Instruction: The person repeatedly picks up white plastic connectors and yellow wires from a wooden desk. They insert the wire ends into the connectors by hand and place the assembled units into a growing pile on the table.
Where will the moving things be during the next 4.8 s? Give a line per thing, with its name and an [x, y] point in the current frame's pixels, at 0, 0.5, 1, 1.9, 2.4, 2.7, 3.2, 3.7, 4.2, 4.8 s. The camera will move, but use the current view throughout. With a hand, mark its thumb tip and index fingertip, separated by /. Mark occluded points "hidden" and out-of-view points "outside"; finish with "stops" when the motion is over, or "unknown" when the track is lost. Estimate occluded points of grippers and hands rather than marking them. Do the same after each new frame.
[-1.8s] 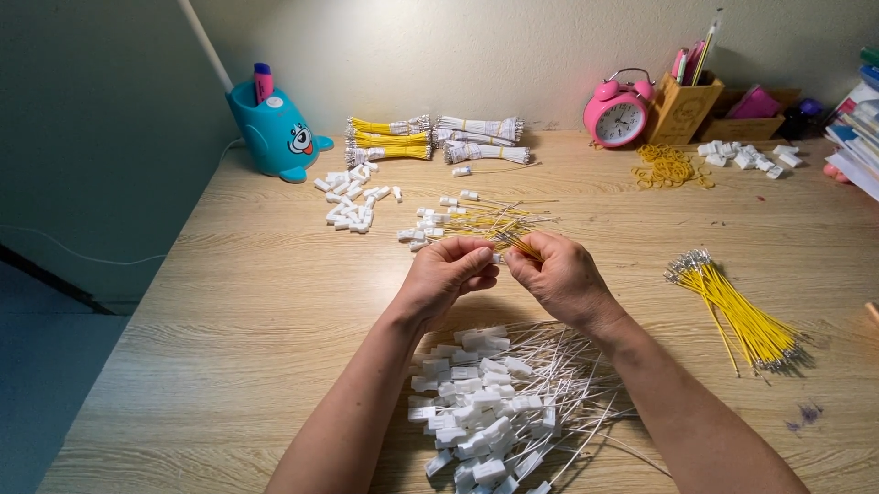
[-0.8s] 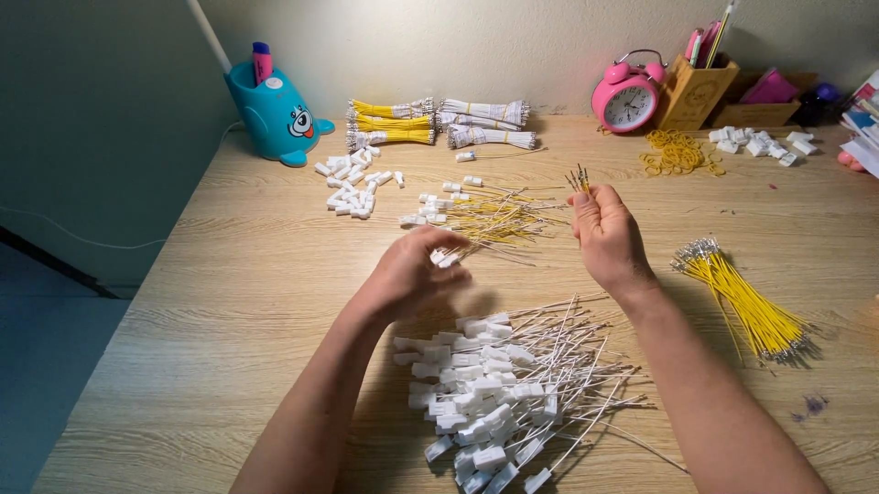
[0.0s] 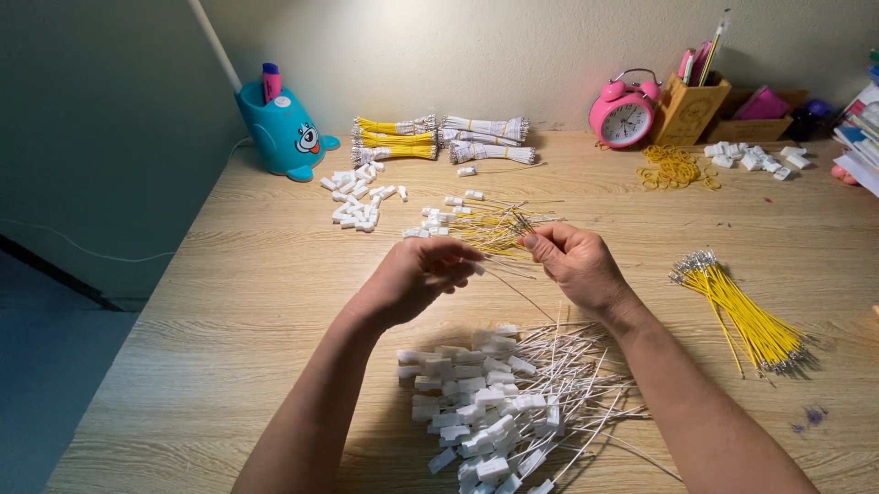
small bunch of yellow wires: [523, 226] [514, 244] [531, 240] [527, 249] [524, 251] [521, 247] [558, 214] [582, 195] [539, 220] [535, 224]
white connector with wire: [477, 268] [493, 258] [483, 254] [486, 257] [493, 261] [495, 260] [464, 239] hidden hidden hidden
left hand: [473, 275]/[480, 261] [492, 254]/[493, 246] [479, 247]/[481, 244] [475, 241]/[485, 251] [484, 245]/[492, 251] [487, 243]/[494, 249] [459, 228]/[461, 227] [482, 333]/[489, 305] [479, 347]/[481, 329] [506, 324]/[504, 312]
right hand: [523, 235]/[524, 254] [508, 252]/[508, 262] [522, 250]/[520, 253] [518, 258]/[520, 263] [512, 264]/[515, 267] [511, 257]/[513, 262] [543, 218]/[539, 240] [577, 203]/[567, 218] [536, 228]/[534, 245] [533, 230]/[531, 244]

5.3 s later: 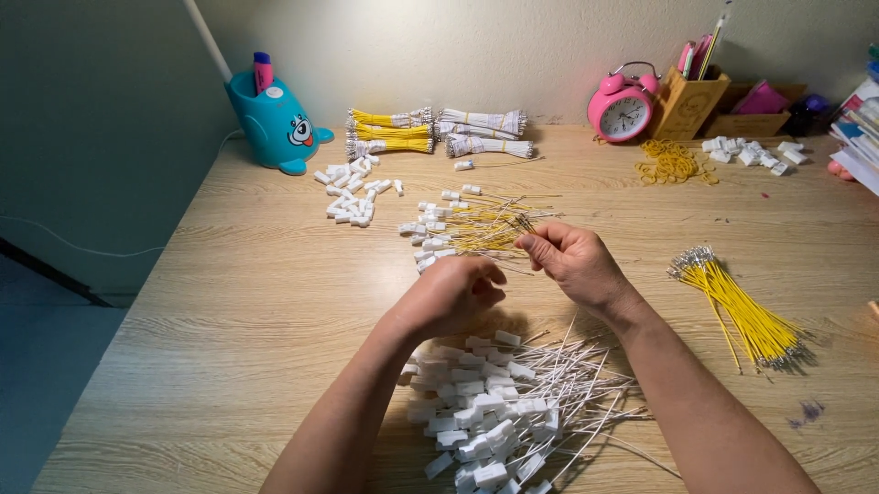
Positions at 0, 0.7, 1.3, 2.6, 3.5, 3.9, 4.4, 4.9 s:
small bunch of yellow wires: [526, 226] [534, 239] [540, 231] [529, 239] [530, 246] [529, 243] [519, 247] [524, 221]
white connector with wire: hidden [488, 257] [481, 250] [481, 253] [489, 258] [489, 256] [490, 260] [479, 242]
left hand: [493, 298]/[502, 284] [491, 249]/[493, 250] [476, 251]/[479, 234] [473, 235]/[486, 247] [478, 237]/[489, 252] [479, 235]/[490, 250] [483, 238]/[492, 254] [473, 225]/[478, 235]
right hand: [520, 229]/[525, 253] [517, 251]/[517, 246] [523, 239]/[522, 243] [522, 249]/[525, 253] [519, 260]/[518, 265] [514, 260]/[515, 260] [506, 264]/[508, 263] [513, 222]/[509, 236]

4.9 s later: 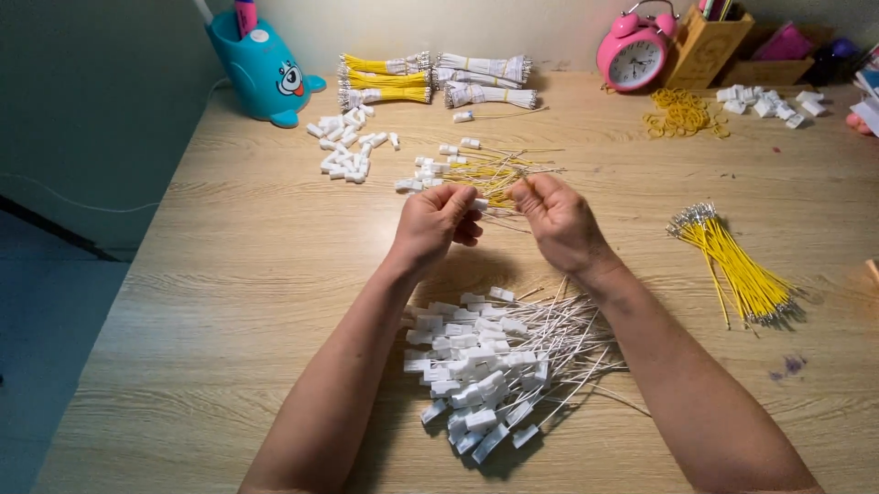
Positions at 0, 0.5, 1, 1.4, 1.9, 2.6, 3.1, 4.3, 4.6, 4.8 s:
small bunch of yellow wires: [526, 184] [577, 144] [562, 164] [553, 165] [536, 177] [515, 209] [515, 211] [540, 203] stops
white connector with wire: [479, 204] [495, 281] [512, 278] [456, 198] hidden hidden hidden hidden hidden hidden
white connector with wire: [501, 294] [501, 294] [501, 294] [501, 294] [503, 298] [492, 219] [488, 222] [488, 213] stops
left hand: [474, 186]/[479, 197] [499, 275]/[500, 219] [521, 290]/[504, 276] [464, 208]/[465, 193] [503, 301]/[502, 293] [496, 206]/[495, 206] [489, 206]/[490, 211] [480, 209]/[485, 194] stops
right hand: [515, 184]/[511, 199] [578, 152]/[561, 163] [562, 170]/[555, 181] [554, 171]/[548, 178] [536, 184]/[533, 187] [516, 213]/[510, 221] [511, 219]/[508, 219] [525, 209]/[530, 220] [525, 215]/[528, 220] [521, 220]/[524, 224]

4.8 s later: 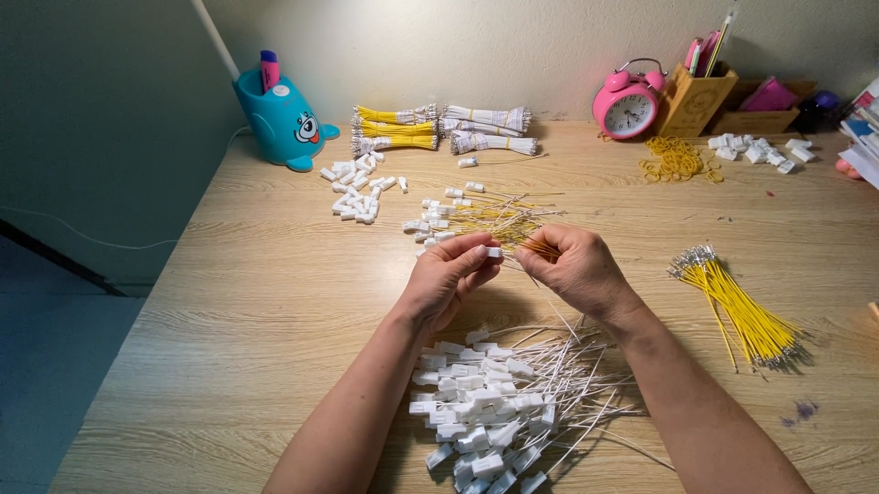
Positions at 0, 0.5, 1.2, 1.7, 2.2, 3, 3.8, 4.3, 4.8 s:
small bunch of yellow wires: [537, 246] [531, 248] [538, 222] [553, 200] [528, 225] [517, 242] [527, 233] [532, 237] [528, 241]
white connector with wire: hidden hidden hidden hidden [491, 343] [488, 257] [477, 246] [485, 248] [484, 248]
left hand: [483, 248]/[488, 233] [489, 250]/[492, 238] [480, 241]/[482, 227] [487, 346]/[480, 325] [489, 348]/[485, 339] [491, 249]/[492, 242] [470, 239]/[474, 223] [478, 245]/[480, 223] [478, 245]/[479, 222]
right hand: [520, 257]/[524, 261] [514, 256]/[517, 257] [527, 226]/[517, 235] [551, 206]/[542, 221] [527, 230]/[528, 243] [508, 255]/[507, 258] [519, 249]/[520, 254] [518, 247]/[518, 251] [512, 248]/[515, 246]

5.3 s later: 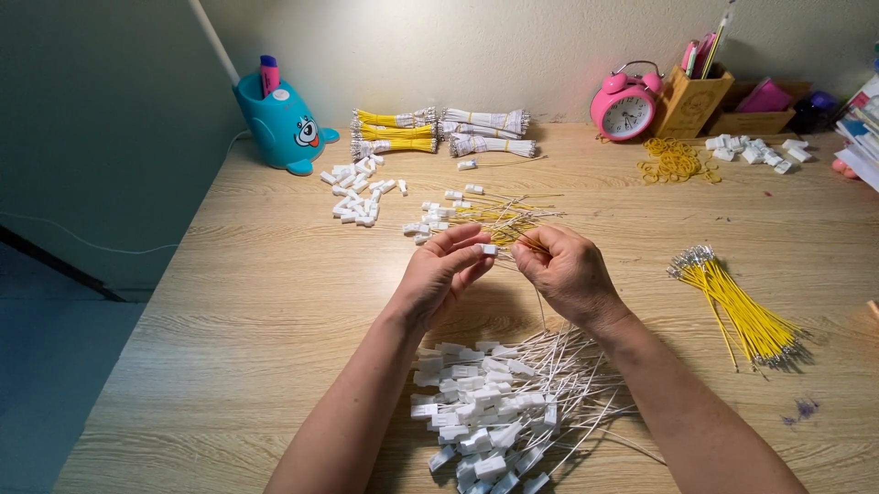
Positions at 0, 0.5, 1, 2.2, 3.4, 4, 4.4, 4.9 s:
small bunch of yellow wires: [532, 244] [538, 244] [535, 246] [544, 219] [528, 228] [519, 234] [508, 251] [502, 257]
white connector with wire: [489, 250] [484, 248] [483, 247] [474, 234] hidden hidden hidden hidden
white connector with wire: hidden hidden hidden hidden hidden hidden [497, 348] [490, 260]
left hand: [482, 248]/[479, 226] [477, 247]/[471, 227] [477, 246]/[471, 225] [475, 236]/[465, 217] [461, 346]/[462, 330] [475, 330]/[475, 325] [494, 341]/[488, 334] [489, 255]/[488, 247]
right hand: [515, 250]/[517, 250] [521, 251]/[523, 254] [518, 254]/[519, 254] [532, 219]/[527, 228] [520, 228]/[522, 230] [515, 233]/[516, 235] [504, 250]/[503, 251] [500, 258]/[499, 256]

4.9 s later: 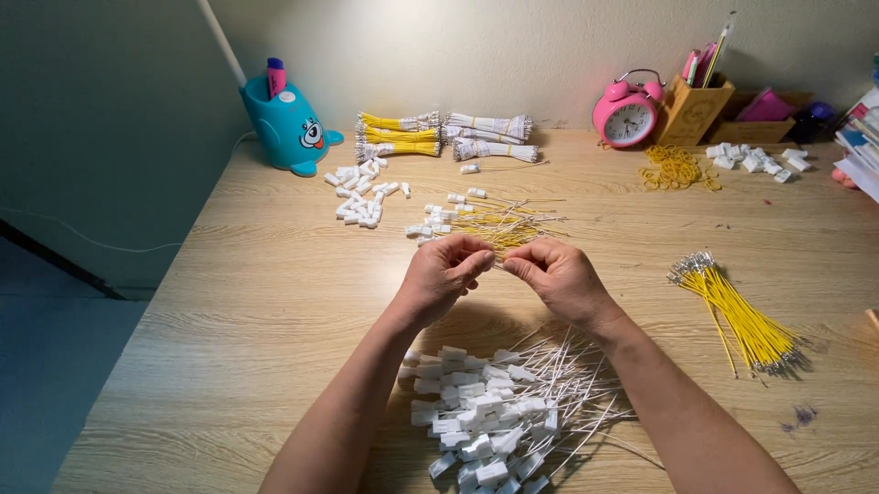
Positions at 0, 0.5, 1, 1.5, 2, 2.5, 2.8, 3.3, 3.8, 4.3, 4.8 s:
small bunch of yellow wires: [505, 259] [507, 253] [525, 244] [529, 251] [528, 257] [523, 261] [518, 258] [585, 190] [555, 213] [486, 279] [531, 253]
white connector with wire: [493, 262] [487, 265] [482, 261] [479, 258] [485, 261] [490, 265] [491, 262] [451, 277] [453, 286] stops
white connector with wire: hidden hidden hidden hidden hidden hidden hidden hidden [457, 346] [465, 300] [445, 226]
left hand: [492, 257]/[491, 249] [488, 252]/[489, 253] [478, 246]/[485, 248] [468, 243]/[477, 243] [475, 247]/[482, 247] [484, 252]/[489, 254] [485, 250]/[489, 250] [466, 255]/[457, 223] [447, 352]/[450, 341] [460, 305]/[471, 293] [439, 221]/[445, 223]
right hand: [503, 260]/[502, 258] [508, 255]/[503, 263] [512, 255]/[510, 251] [513, 262]/[513, 261] [510, 262]/[513, 263] [506, 265]/[508, 266] [503, 262]/[504, 262] [572, 200]/[567, 196] [539, 219]/[539, 230] [486, 284]/[498, 299] [532, 261]/[536, 277]

